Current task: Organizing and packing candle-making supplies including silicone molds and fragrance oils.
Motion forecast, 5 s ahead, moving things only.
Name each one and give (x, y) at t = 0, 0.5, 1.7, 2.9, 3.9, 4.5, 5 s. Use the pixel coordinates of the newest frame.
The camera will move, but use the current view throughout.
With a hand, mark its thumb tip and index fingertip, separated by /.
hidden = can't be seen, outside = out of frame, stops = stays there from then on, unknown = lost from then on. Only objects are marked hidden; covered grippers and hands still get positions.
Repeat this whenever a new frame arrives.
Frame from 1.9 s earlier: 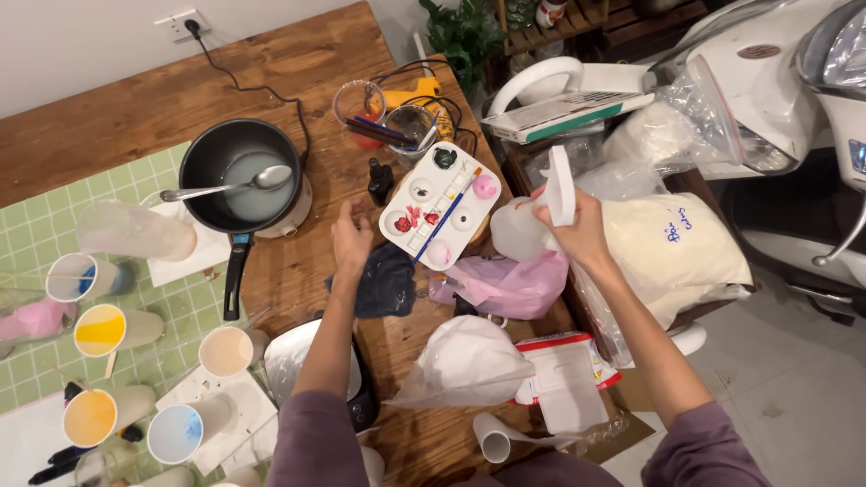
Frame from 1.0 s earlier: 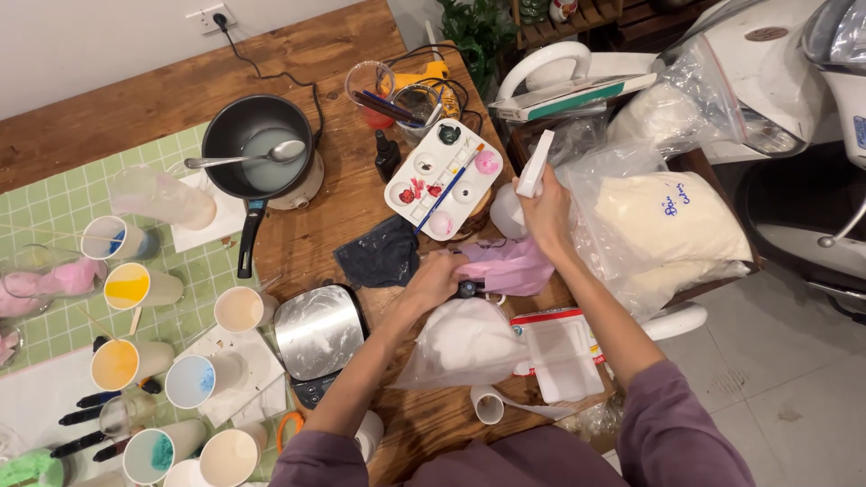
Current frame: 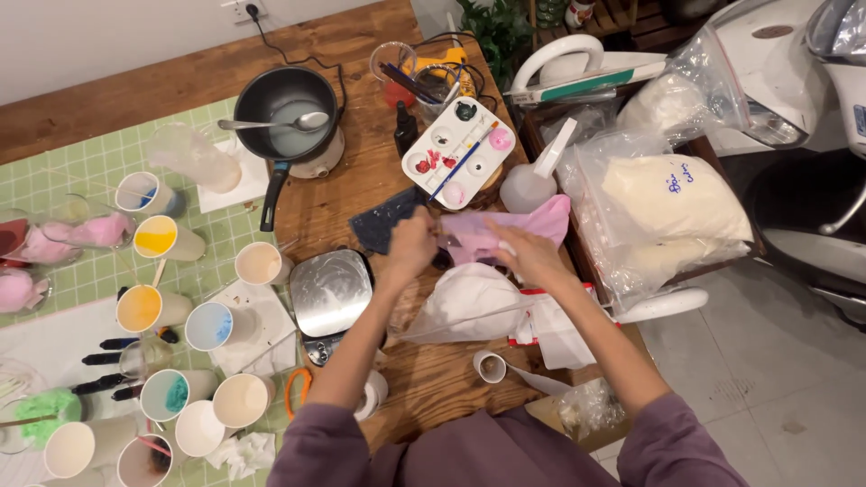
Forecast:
pink plastic bag: (507, 230) (507, 220) (526, 228) (514, 218) stops
dark bottle with black cap: (441, 254) hidden hidden (524, 185) stops
crumpled white tissue wad: hidden hidden hidden (571, 404) outside outside outside
crumpled stained paper towel: (244, 453) (244, 453) (244, 453) (244, 453) (254, 437) (250, 454) (255, 441)
left hand: (431, 234)/(429, 219) (381, 148)/(375, 130) (510, 185)/(506, 168) (329, 348)/(332, 339) (267, 448)/(240, 442) (235, 470)/(226, 452) (244, 460)/(232, 443)
right hand: (494, 254)/(488, 222) (505, 250)/(493, 234) (519, 255)/(518, 247) (553, 337)/(562, 377) outside outside outside

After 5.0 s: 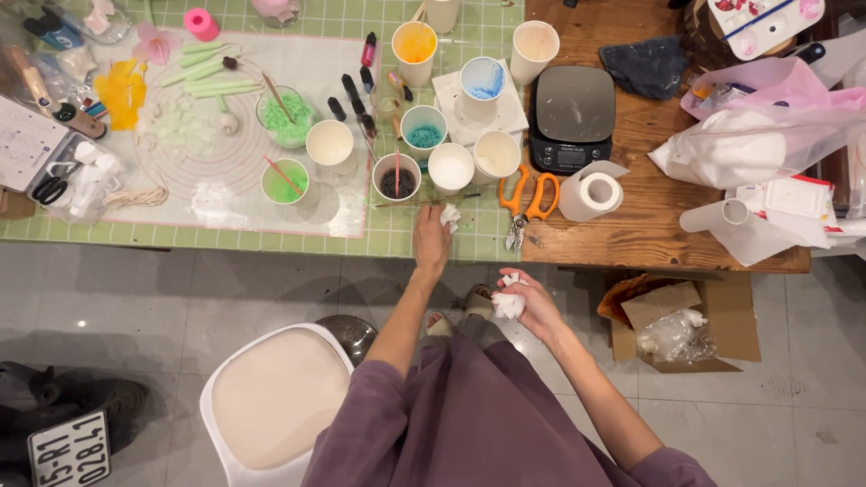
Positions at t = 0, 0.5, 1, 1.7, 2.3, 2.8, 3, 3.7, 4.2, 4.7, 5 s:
crumpled white tissue wad: (509, 300) (512, 283) (500, 254) hidden hidden (399, 138) (343, 111) (307, 94) (307, 96) (300, 98) (295, 94)
crumpled stained paper towel: (449, 216) (454, 210) (476, 202) stops
pink wax flower: (153, 45) (153, 45) (153, 45) (153, 45) (153, 45) (153, 45) (153, 45) (153, 45) outside outside outside
left hand: (446, 224)/(444, 204) (453, 227)/(451, 207) (429, 224)/(430, 214) (583, 207)/(592, 224) (493, 235)/(511, 245) (102, 5)/(125, 4) outside/(120, 2) outside (158, 20)/(162, 10) outside outside
right hand: (507, 290)/(502, 271) (509, 263)/(500, 254) (493, 250)/(484, 226) unknown

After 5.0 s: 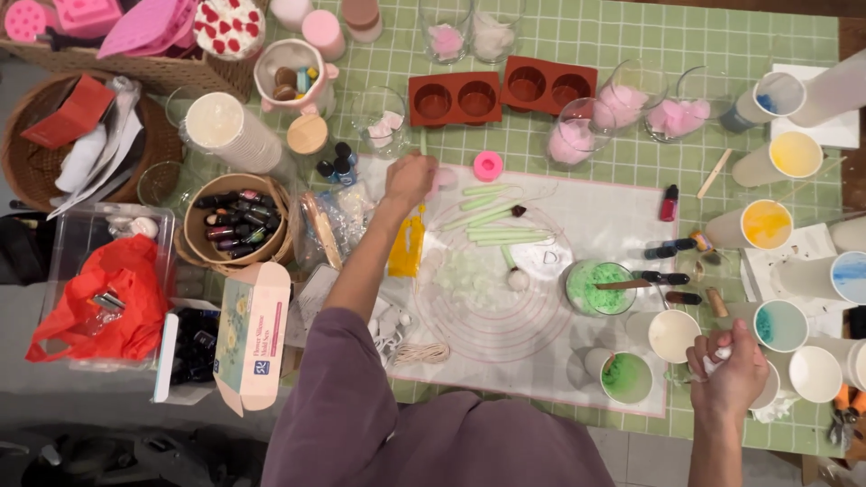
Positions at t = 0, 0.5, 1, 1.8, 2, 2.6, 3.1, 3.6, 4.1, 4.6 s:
crumpled white tissue wad: (716, 357) (709, 347) (689, 346) (696, 366) (699, 358) (688, 360) (668, 372) (680, 379) (720, 392) (771, 445)
white wax flower with green stem: (518, 279) (518, 279) (518, 279) (548, 254) (559, 254) (557, 265) (540, 262) (535, 267) (546, 270) (561, 275)
left hand: (431, 170)/(435, 165) (442, 183)/(437, 169) (496, 232)/(501, 223) (538, 257)/(548, 248) (558, 268)/(564, 261) (552, 273)/(559, 263) (534, 283)/(524, 275) (521, 287)/(516, 273) (672, 323)/(679, 309) outside
right hand: (742, 322)/(727, 344) (722, 306)/(707, 290) (720, 305)/(708, 331) (742, 330)/(730, 357) (740, 328)/(729, 354) (731, 336)/(718, 361) (745, 361)/(712, 376) (747, 424)/(745, 383) (800, 436)/(795, 413) outside/(851, 481)

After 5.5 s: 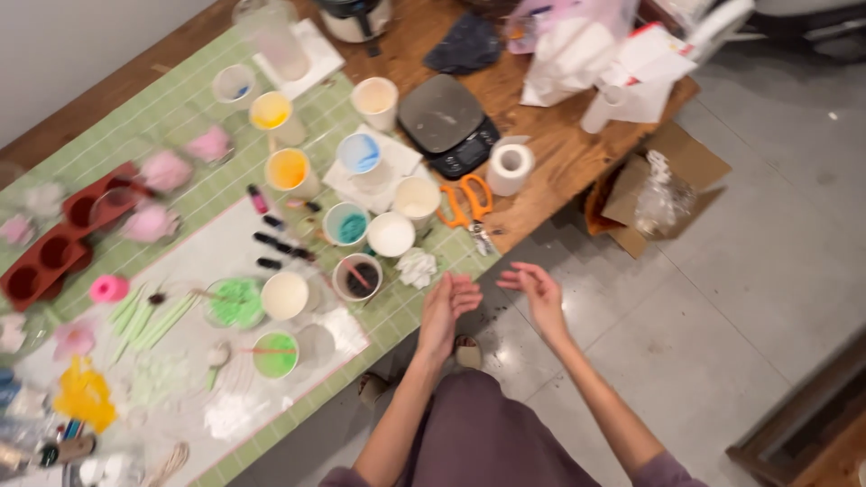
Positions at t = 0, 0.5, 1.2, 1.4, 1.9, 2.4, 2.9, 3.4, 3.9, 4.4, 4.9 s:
bunch of blue dye bottles: (269, 230) (269, 230) (269, 230) (269, 230) (269, 230) (272, 228) (216, 231) (113, 309) (43, 382) (75, 370) (255, 270)
bunch of orange and red dye bottles: hidden hidden hidden hidden hidden (283, 215) (280, 200) (300, 214) (272, 214) (250, 209) (304, 247)
left hand: (450, 276)/(469, 291) (370, 300)/(409, 262) (349, 450)/(368, 422) (213, 411)/(228, 398) (230, 242)/(230, 229) (279, 244)/(287, 214) (222, 229)/(224, 222) (120, 309)/(117, 300) (45, 378)/(42, 372) (74, 338)/(87, 338) (277, 271)/(265, 254)
right hand: (523, 275)/(513, 270) (442, 264)/(432, 233) (491, 305)/(488, 296) (441, 310)/(435, 300) (277, 253)/(272, 237) (289, 217)/(284, 213) (278, 212)/(284, 198) (301, 216)/(305, 211) (273, 217)/(274, 211) (256, 221)/(246, 210) (288, 271)/(301, 257)

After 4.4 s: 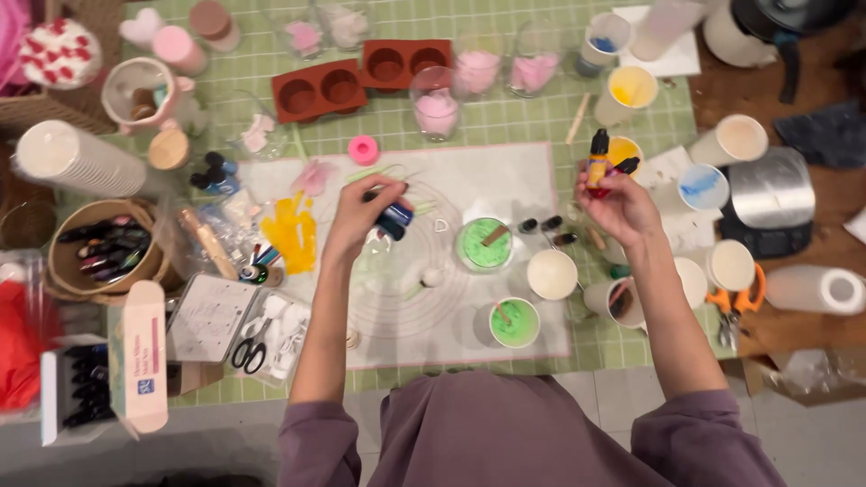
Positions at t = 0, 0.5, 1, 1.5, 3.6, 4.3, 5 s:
bunch of blue dye bottles: (394, 218) (512, 203) (504, 216) (507, 216) (78, 448) (80, 437) hidden
bunch of orange and red dye bottles: (604, 165) (599, 222) (559, 219) (556, 211) hidden (289, 345) (278, 353)
left hand: (400, 185)/(403, 189) (525, 215)/(521, 191) (525, 212)/(529, 202) (527, 210)/(531, 201) (64, 431)/(79, 414) (86, 401)/(77, 397) (114, 453)/(98, 470)
right hand: (604, 181)/(593, 160) (568, 233)/(585, 228) (555, 227)/(563, 216) (556, 226)/(552, 198) unknown

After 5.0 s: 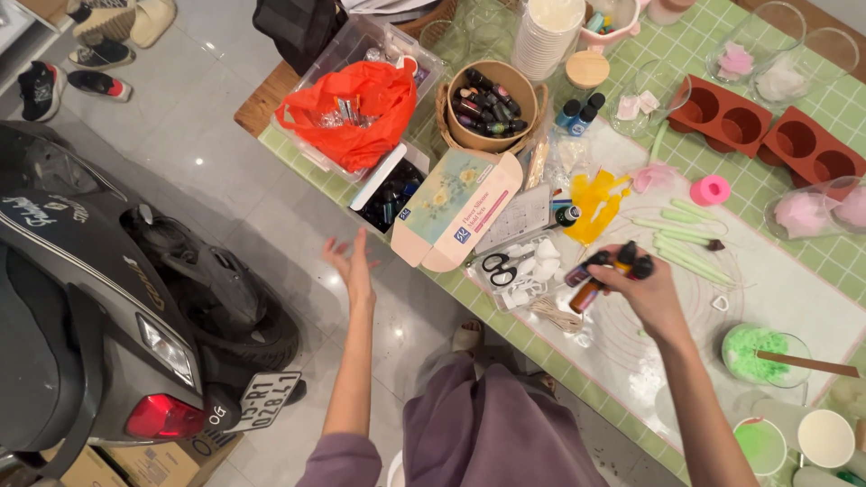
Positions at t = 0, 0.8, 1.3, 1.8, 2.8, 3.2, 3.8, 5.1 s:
bunch of orange and red dye bottles: (606, 273) (619, 298) (613, 315) (624, 379) (702, 428) (685, 431) (715, 404) (710, 394)
white-flapped box of small bottles: (390, 191) (355, 212) (342, 245) (576, 301) (677, 391) stops
left hand: (360, 234)/(332, 235) (337, 243)/(347, 258) (314, 281)/(314, 281) (531, 300)/(525, 283) (623, 356)/(622, 342) (648, 350)/(675, 356) (625, 351)/(646, 356) (645, 372)/(661, 360)
right hand: (597, 270)/(600, 258) (609, 296)/(611, 282) (607, 313)/(609, 300) (618, 376)/(621, 361) (690, 423)/(705, 410) (674, 429)/(676, 389) (703, 400)/(713, 379) (700, 387)/(714, 374)

